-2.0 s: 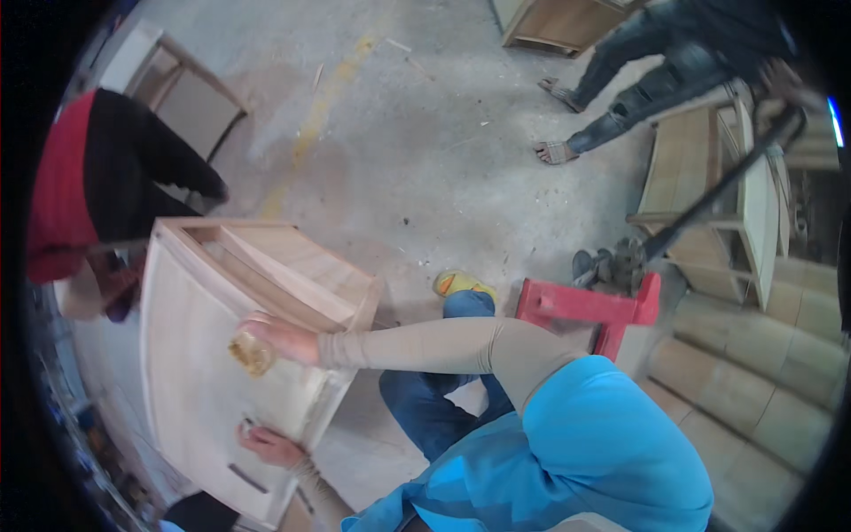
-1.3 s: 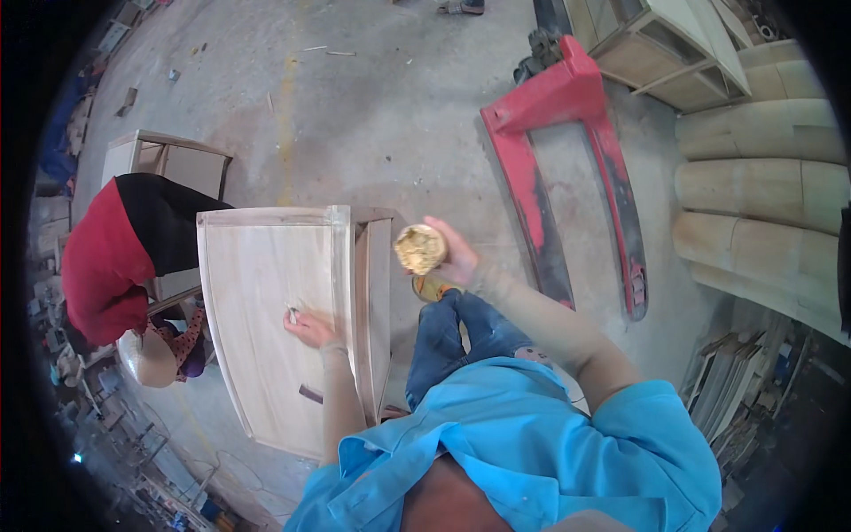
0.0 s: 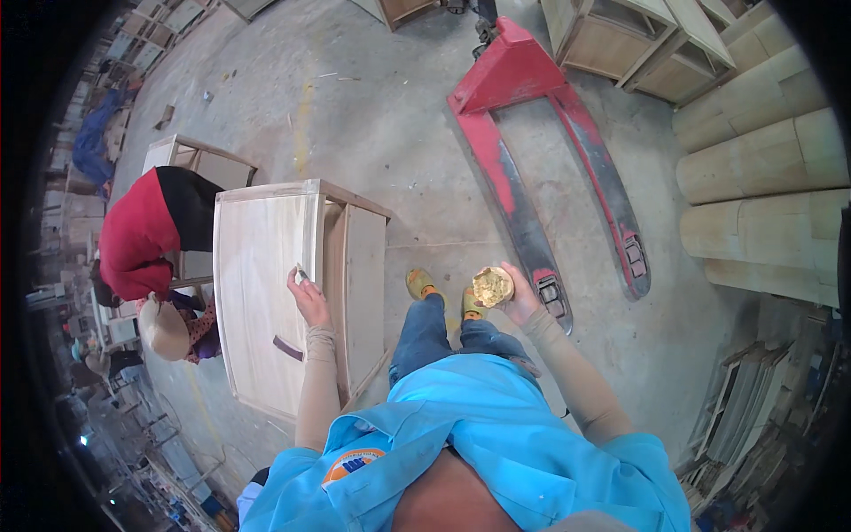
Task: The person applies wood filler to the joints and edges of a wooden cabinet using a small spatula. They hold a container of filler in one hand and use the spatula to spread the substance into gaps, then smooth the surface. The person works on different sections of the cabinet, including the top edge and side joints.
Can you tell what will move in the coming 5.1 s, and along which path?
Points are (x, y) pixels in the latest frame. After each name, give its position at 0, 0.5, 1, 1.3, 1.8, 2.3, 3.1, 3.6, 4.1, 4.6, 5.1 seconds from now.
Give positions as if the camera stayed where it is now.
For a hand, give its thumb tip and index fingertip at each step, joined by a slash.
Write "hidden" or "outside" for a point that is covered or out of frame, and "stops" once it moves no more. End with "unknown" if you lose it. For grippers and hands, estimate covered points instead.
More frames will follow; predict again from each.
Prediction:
small jar of yellow wood filler: (492, 286) (470, 280) (420, 272) (403, 272) (396, 273) (393, 250) (399, 246) (432, 252) (424, 253) (419, 252) (427, 261)
thin metal spatula: (300, 275) (301, 256) (282, 245) (285, 245) (288, 218) (298, 218) (288, 196) (296, 194) (299, 198) (295, 198) (305, 168)
left hand: (303, 281)/(295, 269) (304, 264)/(297, 249) (281, 251)/(278, 242) (285, 248)/(285, 241) (293, 216)/(293, 209) (302, 216)/(301, 212) (294, 199)/(297, 194) (297, 198)/(302, 193) (299, 201)/(304, 196) (298, 203)/(302, 198) (318, 188)/(317, 190)
right hand: (506, 262)/(479, 273) (483, 257)/(458, 265) (433, 247)/(403, 259) (413, 247)/(383, 262) (406, 249)/(381, 262) (402, 223)/(380, 238) (412, 225)/(389, 231) (450, 235)/(424, 235) (444, 236)/(417, 234) (441, 236)/(415, 233) (451, 246)/(425, 240)

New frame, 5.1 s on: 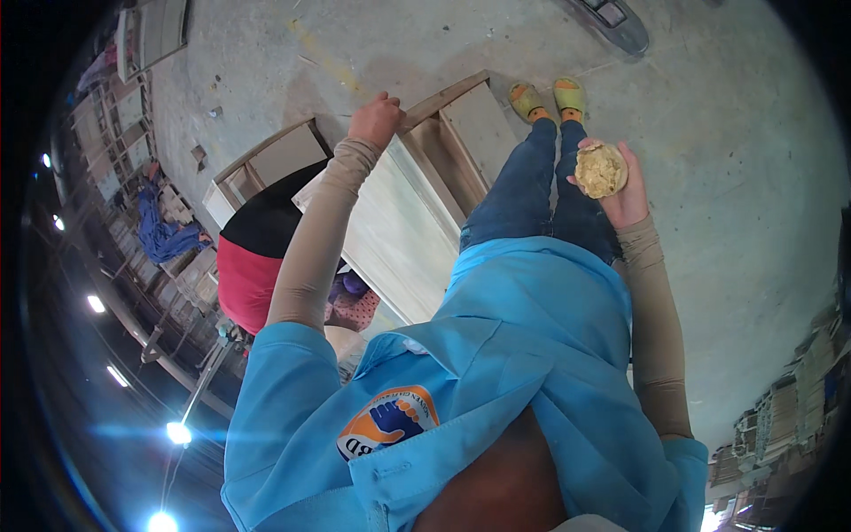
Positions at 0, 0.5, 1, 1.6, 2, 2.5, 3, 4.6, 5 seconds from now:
small jar of yellow wood filler: (600, 170) (618, 178) (617, 175) (609, 174) (610, 175) (612, 174) (613, 173) (601, 168) (602, 195)
thin metal spatula: (362, 114) (359, 86) (360, 84) (356, 81) (351, 80) (358, 85) (364, 79) (346, 90) (393, 73)
left hand: (395, 122)/(396, 125) (396, 117)/(400, 115) (392, 121)/(399, 119) (393, 117)/(400, 116) (386, 123)/(392, 122) (394, 114)/(399, 115) (397, 114)/(402, 115) (400, 109)/(403, 108) (429, 97)/(430, 97)
right hand: (623, 140)/(584, 140) (642, 155)/(606, 147) (641, 152)/(605, 144) (634, 152)/(598, 143) (634, 152)/(599, 142) (636, 152)/(601, 143) (635, 151)/(600, 143) (622, 145)/(588, 139) (618, 165)/(585, 163)

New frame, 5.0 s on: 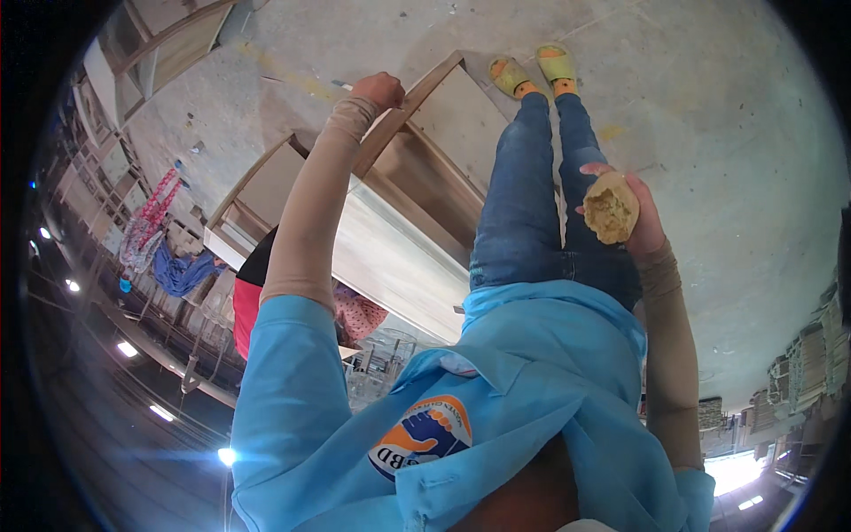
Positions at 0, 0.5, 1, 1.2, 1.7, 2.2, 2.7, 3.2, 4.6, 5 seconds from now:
small jar of yellow wood filler: (610, 209) (605, 194) (607, 185) (608, 184) (598, 185) (576, 183) (536, 168) (435, 135) (213, 103) (197, 171)
thin metal spatula: (346, 86) (367, 80) (362, 72) (358, 80) (347, 91) (296, 171) (337, 230) (343, 224) (339, 227) (324, 226)
left hand: (393, 104)/(395, 103) (403, 102)/(402, 103) (405, 99)/(404, 98) (399, 106)/(398, 105) (399, 115)/(404, 113) (296, 182)/(297, 173) (335, 236)/(329, 229) (345, 229)/(336, 223) (340, 234)/(337, 234) (327, 234)/(332, 236)
right hand: (628, 169)/(586, 169) (621, 157)/(582, 162) (624, 150)/(585, 150) (623, 146)/(583, 149) (611, 143)/(570, 151) (576, 136)/(543, 156) (516, 124)/(504, 151) (401, 98)/(410, 126) (207, 110)/(239, 114) (195, 180)/(218, 179)

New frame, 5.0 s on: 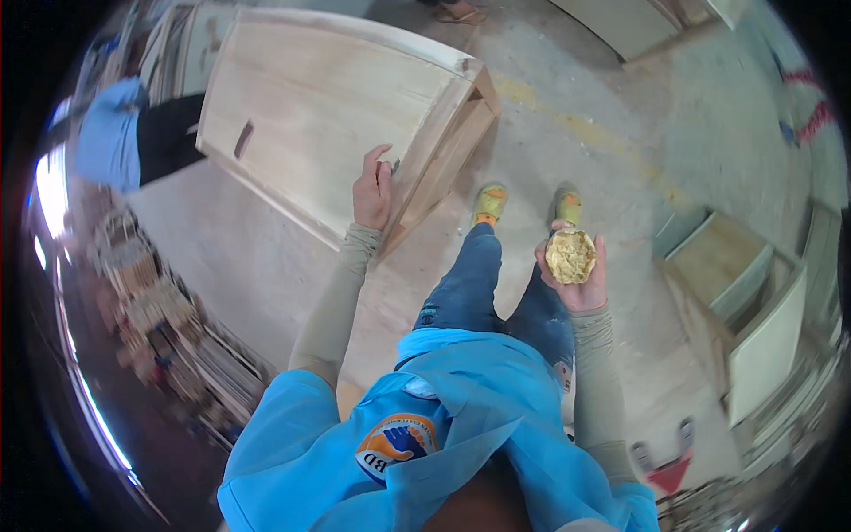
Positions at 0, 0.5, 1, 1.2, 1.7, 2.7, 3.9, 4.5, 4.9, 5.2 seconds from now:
small jar of yellow wood filler: (570, 255) (583, 204) (454, 168) (408, 143) (356, 148) (321, 154) (303, 180) (305, 190) (299, 188) (295, 182)
thin metal spatula: (394, 168) (453, 279) (445, 345) (444, 328) (465, 303) (432, 270) (393, 290) (399, 252) (402, 252) (392, 251)
left hand: (384, 166)/(386, 149) (448, 284)/(447, 273) (443, 350)/(438, 342) (448, 336)/(446, 329) (474, 302)/(472, 297) (437, 271)/(438, 267) (402, 286)/(398, 288) (403, 250)/(399, 255) (402, 248)/(398, 257) (395, 244)/(392, 255)
right hand: (600, 230)/(552, 222) (619, 224)/(545, 169) (469, 137)/(424, 168) (410, 135)/(392, 131) (362, 143)/(350, 146) (328, 177)/(310, 149) (313, 189)/(297, 182) (313, 195)/(298, 194) (306, 191)/(294, 190) (302, 186)/(291, 183)

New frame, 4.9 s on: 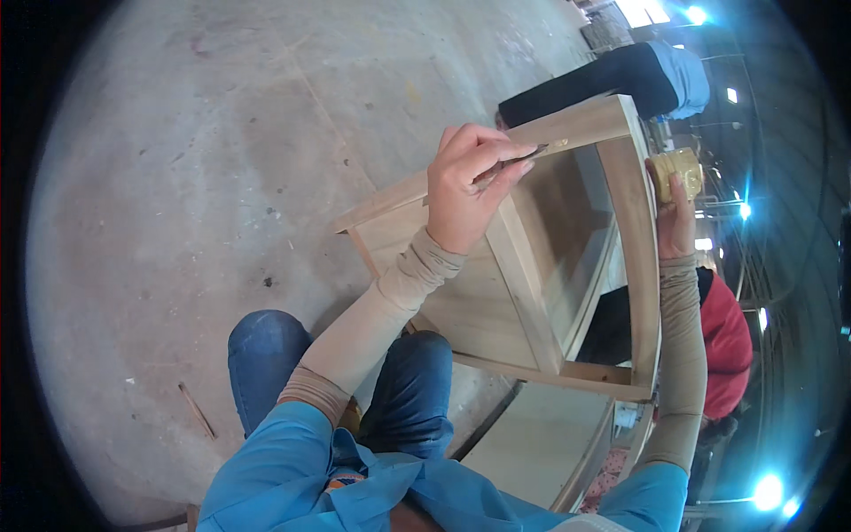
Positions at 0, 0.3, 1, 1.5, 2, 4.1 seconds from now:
small jar of yellow wood filler: (675, 174) (676, 176) (687, 179) (691, 179) (693, 176) hidden
thin metal spatula: (519, 160) (551, 154) (327, 110) (307, 103) (298, 103) (456, 187)
left hand: (524, 166)/(530, 149) (545, 167)/(552, 149) (339, 93)/(332, 85) (309, 109)/(304, 101) (301, 111)/(295, 105) (460, 193)/(458, 184)
right hand: (674, 177)/(664, 161) (677, 180)/(661, 163) (691, 182)/(668, 163) stops

